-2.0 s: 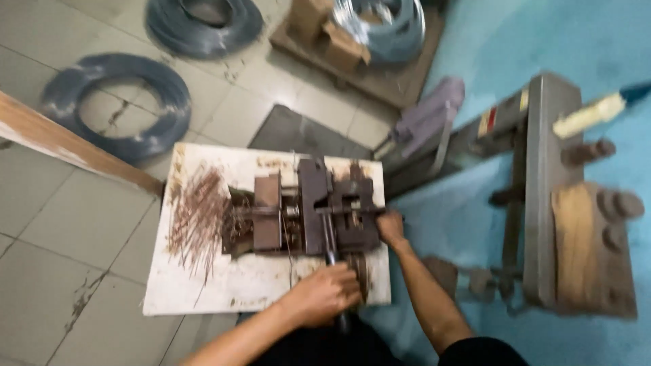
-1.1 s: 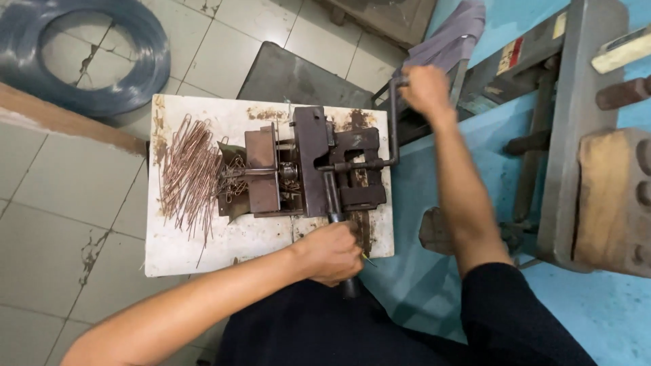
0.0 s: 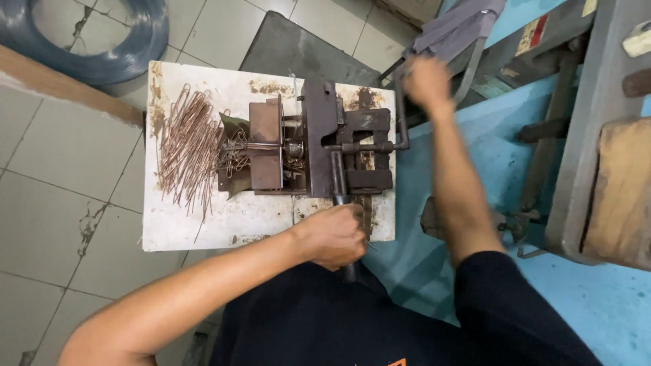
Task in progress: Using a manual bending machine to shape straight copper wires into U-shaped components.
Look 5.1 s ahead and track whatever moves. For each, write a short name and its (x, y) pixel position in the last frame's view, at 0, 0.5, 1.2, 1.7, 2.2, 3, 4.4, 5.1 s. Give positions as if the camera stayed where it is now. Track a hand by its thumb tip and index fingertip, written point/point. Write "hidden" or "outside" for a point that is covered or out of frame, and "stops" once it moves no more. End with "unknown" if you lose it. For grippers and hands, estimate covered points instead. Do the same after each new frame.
dark metal crank handle: (402, 117) (399, 171) (419, 114) (395, 153) (438, 153) (399, 152) (404, 158) (400, 154)
hinged metal clamp lever: (338, 175) (335, 177) (333, 179) (336, 178) (341, 179) (338, 175) (343, 175) (379, 41)
left hand: (341, 260)/(336, 253) (340, 250)/(337, 245) (357, 240)/(349, 246) (359, 240)/(355, 240) (359, 241)/(352, 241) (358, 241)/(353, 240) (366, 237)/(363, 236) (429, 27)/(416, 38)
right hand: (408, 86)/(410, 82) (393, 212)/(399, 209) (455, 70)/(450, 66) (393, 154)/(393, 156) (485, 150)/(484, 154) (389, 172)/(389, 169) (392, 194)/(395, 191) (408, 137)/(397, 150)

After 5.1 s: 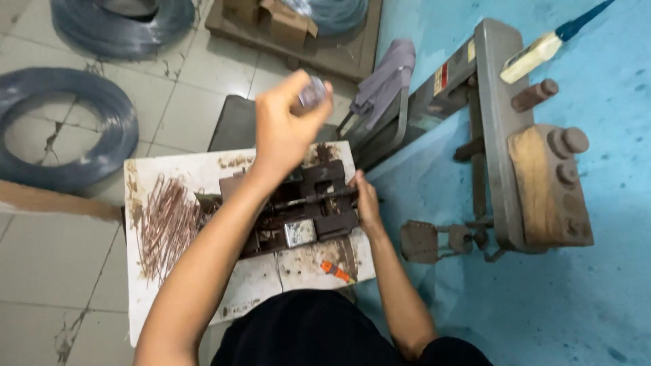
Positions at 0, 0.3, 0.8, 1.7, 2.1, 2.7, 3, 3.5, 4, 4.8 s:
hinged metal clamp lever: (303, 110) (260, 64) (261, 142) stops
U-shaped copper wire: hidden hidden hidden hidden hidden hidden hidden (165, 204) (152, 175) (240, 217)
left hand: (329, 97)/(321, 107) (293, 34)/(242, 3) (355, 207)/(346, 176) (265, 275)/(269, 271) (199, 251)/(201, 247) (187, 216)/(179, 210) (183, 219)/(178, 213) (175, 213)/(172, 209) (152, 187)/(149, 185) (222, 219)/(217, 207)
right hand: (359, 174)/(353, 187) (359, 172)/(356, 190) (380, 175)/(366, 188) (252, 223)/(247, 203) (241, 227)/(232, 213) (243, 227)/(233, 213) (242, 226)/(234, 213) (234, 225)/(229, 211) (228, 224)/(228, 203) (261, 214)/(257, 214)

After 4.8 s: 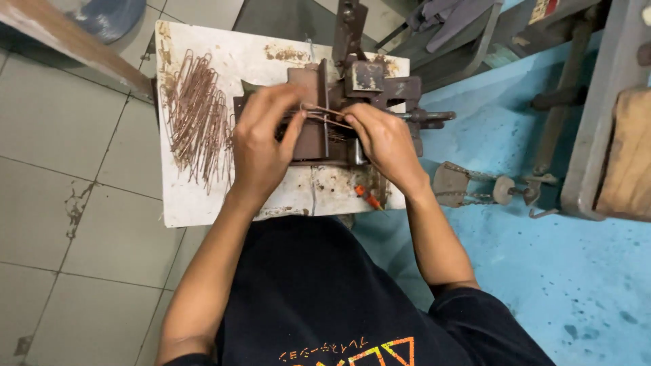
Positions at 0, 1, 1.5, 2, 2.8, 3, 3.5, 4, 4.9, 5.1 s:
U-shaped copper wire: (321, 114) (327, 115) (312, 117) (305, 115) (331, 114) (337, 117) (334, 119) (336, 117) (331, 119) (327, 118)
left hand: (303, 111)/(303, 95) (312, 115)/(315, 110) (270, 138)/(279, 114) (268, 131)/(286, 115) (313, 147)/(328, 112) (314, 162)/(331, 116) (308, 154)/(331, 117) (336, 145)/(329, 119) (304, 154)/(333, 108) (307, 155)/(333, 108)
right hand: (345, 116)/(337, 115) (351, 114)/(350, 111) (350, 118)/(345, 116) (330, 119)/(331, 117) (338, 120)/(331, 115) (353, 129)/(349, 108) (365, 135)/(371, 118) (343, 181)/(350, 172) (443, 114)/(443, 106) (440, 115)/(439, 109)

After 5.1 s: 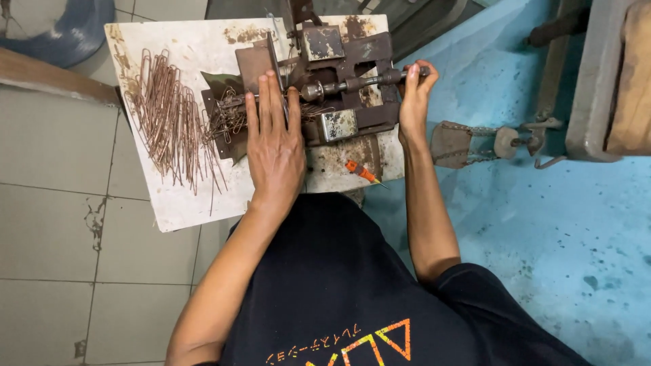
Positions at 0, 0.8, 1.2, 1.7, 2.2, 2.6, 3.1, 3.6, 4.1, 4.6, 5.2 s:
dark metal crank handle: (409, 73) (427, 80) (424, 72) (437, 84) (434, 71) (431, 61) (421, 35) (394, 81) (422, 106) (393, 45) (422, 103)
hinged metal clamp lever: (302, 9) (302, 9) (302, 9) (302, 9) (302, 9) outside (339, 112) (342, 116) (337, 122) stops
U-shaped copper wire: (286, 95) hidden hidden hidden hidden hidden (256, 97) stops
left hand: (275, 138)/(291, 82) (274, 122)/(289, 75) (273, 122)/(298, 76) (333, 112)/(317, 45) outside outside (397, 171)/(377, 178) (383, 168)/(369, 175) (383, 177)/(365, 183) stops
right hand: (418, 69)/(418, 62) (435, 109)/(448, 102) (450, 65)/(453, 74) (468, 113)/(480, 81) (468, 77)/(488, 66) (476, 54)/(482, 51) outside (383, 50)/(381, 51) (453, 161)/(460, 150) outside (456, 162)/(460, 150)

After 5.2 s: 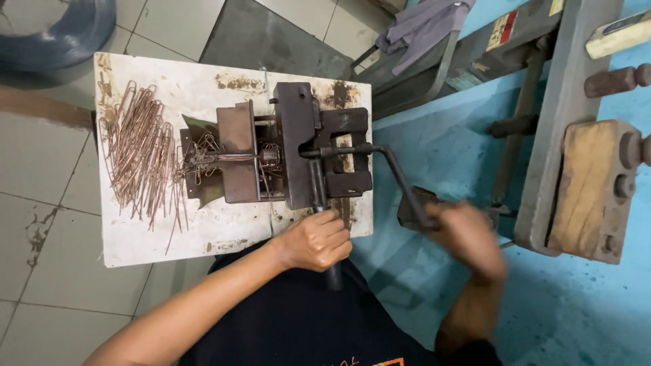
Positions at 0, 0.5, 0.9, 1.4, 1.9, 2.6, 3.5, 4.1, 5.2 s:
dark metal crank handle: (398, 175) (377, 119) (383, 171) (411, 132) (381, 146) (413, 135) (394, 177) (398, 111) (382, 155)
right hand: (423, 235)/(427, 224) (381, 78)/(376, 77) (374, 215)/(382, 210) (459, 113)/(469, 110) (368, 139)/(370, 137) (459, 111)/(467, 116) (402, 240)/(407, 228) (429, 60)/(429, 59) (357, 195)/(364, 188)

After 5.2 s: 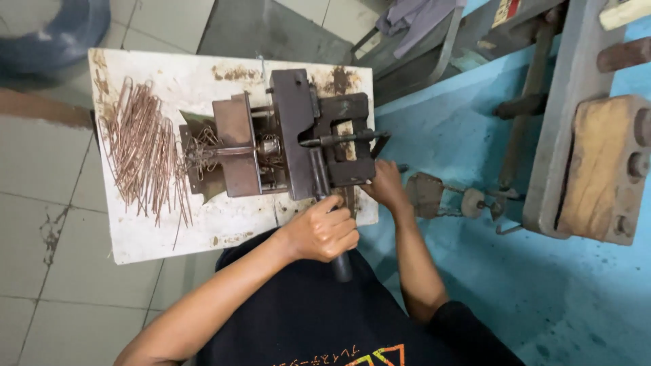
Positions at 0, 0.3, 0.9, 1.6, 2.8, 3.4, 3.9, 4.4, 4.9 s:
dark metal crank handle: (381, 141) (365, 140) (369, 130) (392, 130) (379, 138) stops
hinged metal clamp lever: (317, 170) (321, 152) outside (265, 64) stops
U-shaped copper wire: hidden hidden hidden hidden hidden hidden hidden (150, 120) (133, 134)
left hand: (359, 235)/(344, 236) (393, 207)/(363, 218) outside (358, 200)/(368, 187) (164, 231)/(177, 222) (151, 209)/(158, 200) (169, 141)/(160, 139) (168, 127)/(162, 129) (99, 139)/(98, 132)
right hand: (358, 182)/(364, 175) (370, 153)/(362, 142) (379, 121)/(375, 115) (410, 115)/(411, 107) (269, 155)/(269, 155) (277, 148)/(268, 139) (270, 144)/(267, 141) (270, 141)/(270, 140) (263, 147)/(265, 131)

